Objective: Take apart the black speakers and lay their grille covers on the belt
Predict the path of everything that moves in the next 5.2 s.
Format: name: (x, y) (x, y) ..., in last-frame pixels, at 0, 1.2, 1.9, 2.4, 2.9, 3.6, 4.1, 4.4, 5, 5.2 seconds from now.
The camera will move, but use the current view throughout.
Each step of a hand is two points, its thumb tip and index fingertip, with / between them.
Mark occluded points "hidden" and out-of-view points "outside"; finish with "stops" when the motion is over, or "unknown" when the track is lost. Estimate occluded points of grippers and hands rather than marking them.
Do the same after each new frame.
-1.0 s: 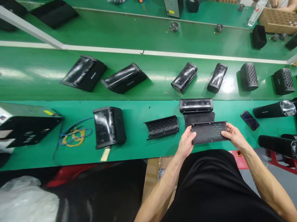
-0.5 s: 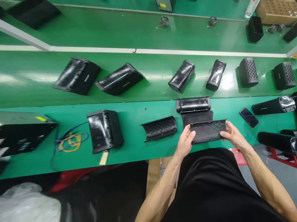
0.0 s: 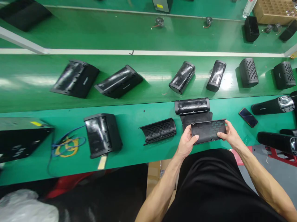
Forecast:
black grille cover with cloth lining: (208, 131) (207, 126) (194, 113) (180, 116) (185, 121) (198, 129) hidden hidden hidden hidden
black speaker body: (216, 75) (216, 75) (216, 75) (215, 70) (246, 85) (203, 126) (205, 122) (209, 114) (213, 123) (215, 124)
left hand: (199, 135)/(196, 125) (194, 122)/(195, 119) (184, 118)/(188, 109) (157, 116)/(182, 106) (163, 119)/(195, 111) (188, 121)/(205, 110) (194, 116)/(200, 108) (191, 110)/(195, 103) (201, 124)/(193, 99) (201, 126)/(193, 100)
right hand: (217, 133)/(221, 120) (221, 119)/(221, 124) (226, 87)/(226, 91) (212, 75)/(216, 76) (270, 95)/(239, 84) (208, 131)/(216, 101) (213, 133)/(222, 104) (216, 131)/(231, 112) (229, 134)/(233, 114) (230, 135)/(234, 112)

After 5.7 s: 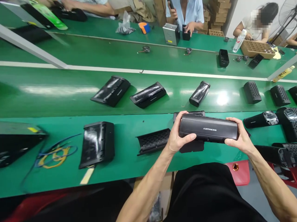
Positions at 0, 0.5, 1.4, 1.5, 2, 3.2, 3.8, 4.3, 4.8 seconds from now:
black grille cover with cloth lining: hidden hidden (210, 152) (213, 153) (212, 157) (208, 167) (209, 159) (225, 105) (234, 96)
black speaker body: (208, 129) (206, 124) (211, 142) (213, 144) (213, 148) (209, 156) (210, 150) (225, 105) (232, 97)
left hand: (195, 134)/(187, 112) (189, 129)/(184, 112) (197, 152)/(193, 131) (197, 152)/(194, 131) (194, 155)/(192, 136) (194, 162)/(192, 147) (196, 157)/(191, 144) (190, 122)/(188, 121) (174, 151)/(174, 158)
right hand: (224, 141)/(229, 120) (232, 144)/(239, 111) (225, 154)/(232, 130) (228, 161)/(233, 132) (227, 164)/(228, 143) (223, 167)/(225, 152) (222, 164)/(223, 148) (237, 116)/(230, 116) (238, 106)/(238, 109)

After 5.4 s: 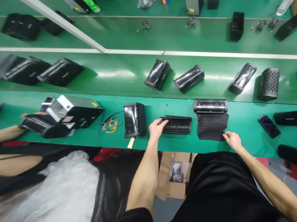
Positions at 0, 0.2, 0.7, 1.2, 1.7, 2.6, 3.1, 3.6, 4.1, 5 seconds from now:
black speaker body: (243, 78) (243, 78) (243, 78) (243, 78) (243, 78) (243, 78) (243, 78) (243, 78) (245, 89) (253, 117)
black perforated grille cover: (176, 123) (165, 123) (190, 128) (218, 134) (218, 134) (219, 133) (219, 124) (202, 117) (197, 115) (207, 126)
black mesh cloth sheet: (212, 126) (213, 130) (196, 149) (216, 137) (219, 135) (223, 132) (224, 118) (204, 110) (189, 100) (198, 134)
left hand: (168, 120)/(164, 120) (155, 121)/(153, 123) unknown
right hand: (224, 134)/(225, 137) (228, 136)/(232, 140) (215, 137)/(224, 136) (231, 133)/(237, 132) (232, 129)/(236, 136) (234, 130)/(238, 136) (235, 123)/(238, 131) (255, 81)/(255, 84) unknown

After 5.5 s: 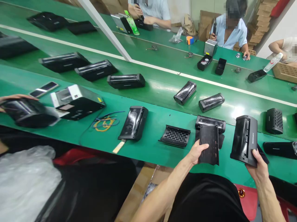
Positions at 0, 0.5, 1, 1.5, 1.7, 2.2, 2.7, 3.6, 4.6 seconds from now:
black speaker body: (245, 140) (238, 138) (223, 137) (220, 132) (227, 133) (228, 143) (227, 152) (225, 163) (255, 116)
black perforated grille cover: (209, 145) (213, 136) (213, 143) (211, 137) (215, 142) (226, 154) (225, 161) (224, 171) (257, 116)
black mesh cloth sheet: (209, 145) (213, 136) hidden hidden hidden hidden hidden hidden hidden
left hand: (210, 145)/(210, 141) (203, 129)/(218, 132) (208, 132)/(221, 129) (209, 129)/(212, 124) (211, 128)/(207, 116) (209, 140)/(211, 122) (215, 157)/(214, 134) (210, 154)/(209, 148) (171, 135)/(163, 136)
right hand: (252, 149)/(248, 141) (239, 148)/(248, 131) (224, 149)/(233, 127) (222, 154)/(244, 134) (230, 152)/(244, 138) (249, 162)/(256, 138) (238, 174)/(234, 146) (234, 183)/(236, 164) unknown

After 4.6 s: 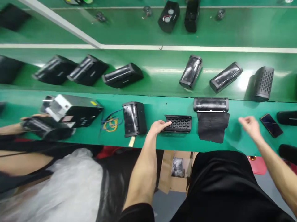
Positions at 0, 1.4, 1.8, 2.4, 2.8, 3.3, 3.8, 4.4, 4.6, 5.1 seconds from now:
black speaker body: (264, 84) (264, 84) (264, 84) (264, 84) (264, 84) (264, 84) (264, 84) (271, 84) (280, 72) (282, 69)
black perforated grille cover: (266, 83) (266, 83) (266, 83) (266, 83) (266, 83) (266, 83) (266, 83) (274, 82) (285, 71) (286, 68)
black perforated grille cover: (177, 123) (217, 136) (219, 136) (218, 136) (218, 136) (219, 136) (219, 135) (215, 129) (215, 124) (220, 125)
black mesh cloth sheet: (213, 126) (216, 139) (219, 139) (218, 139) (219, 139) (219, 138) (220, 137) (218, 128) (217, 122) (220, 123)
left hand: (172, 122)/(165, 124) (200, 129)/(206, 127) (208, 132)/(208, 128) (208, 130)/(209, 128) (209, 133)/(210, 129) (209, 132)/(210, 128) (209, 132)/(210, 127) (202, 127)/(204, 122) (202, 125)/(204, 119) (208, 124)/(210, 119)

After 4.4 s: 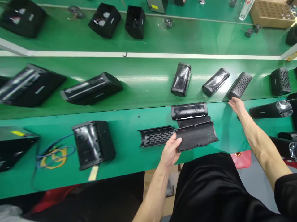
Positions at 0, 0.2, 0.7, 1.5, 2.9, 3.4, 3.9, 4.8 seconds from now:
black speaker body: (239, 86) (245, 76) (249, 78) stops
black speaker body: (216, 81) (216, 81) (216, 81) (216, 81) (216, 81) (227, 91) (239, 102) (194, 129)
black perforated grille cover: (242, 84) (248, 74) (252, 76) stops
black perforated grille cover: (197, 136) (196, 131) (200, 131) (201, 139) (195, 135) (185, 136) (174, 138) (186, 145)
black mesh cloth sheet: (197, 136) (196, 131) (200, 131) (201, 139) (195, 135) (185, 136) (174, 138) hidden
left hand: (182, 137)/(184, 130) (181, 135)/(183, 127) (188, 132)/(190, 126) (191, 122)/(200, 127) (196, 125)/(203, 124) unknown
right hand: (234, 92)/(233, 96) (236, 86)/(236, 89) (211, 125)/(212, 129) (208, 127)/(211, 131) (221, 91)/(222, 97) unknown

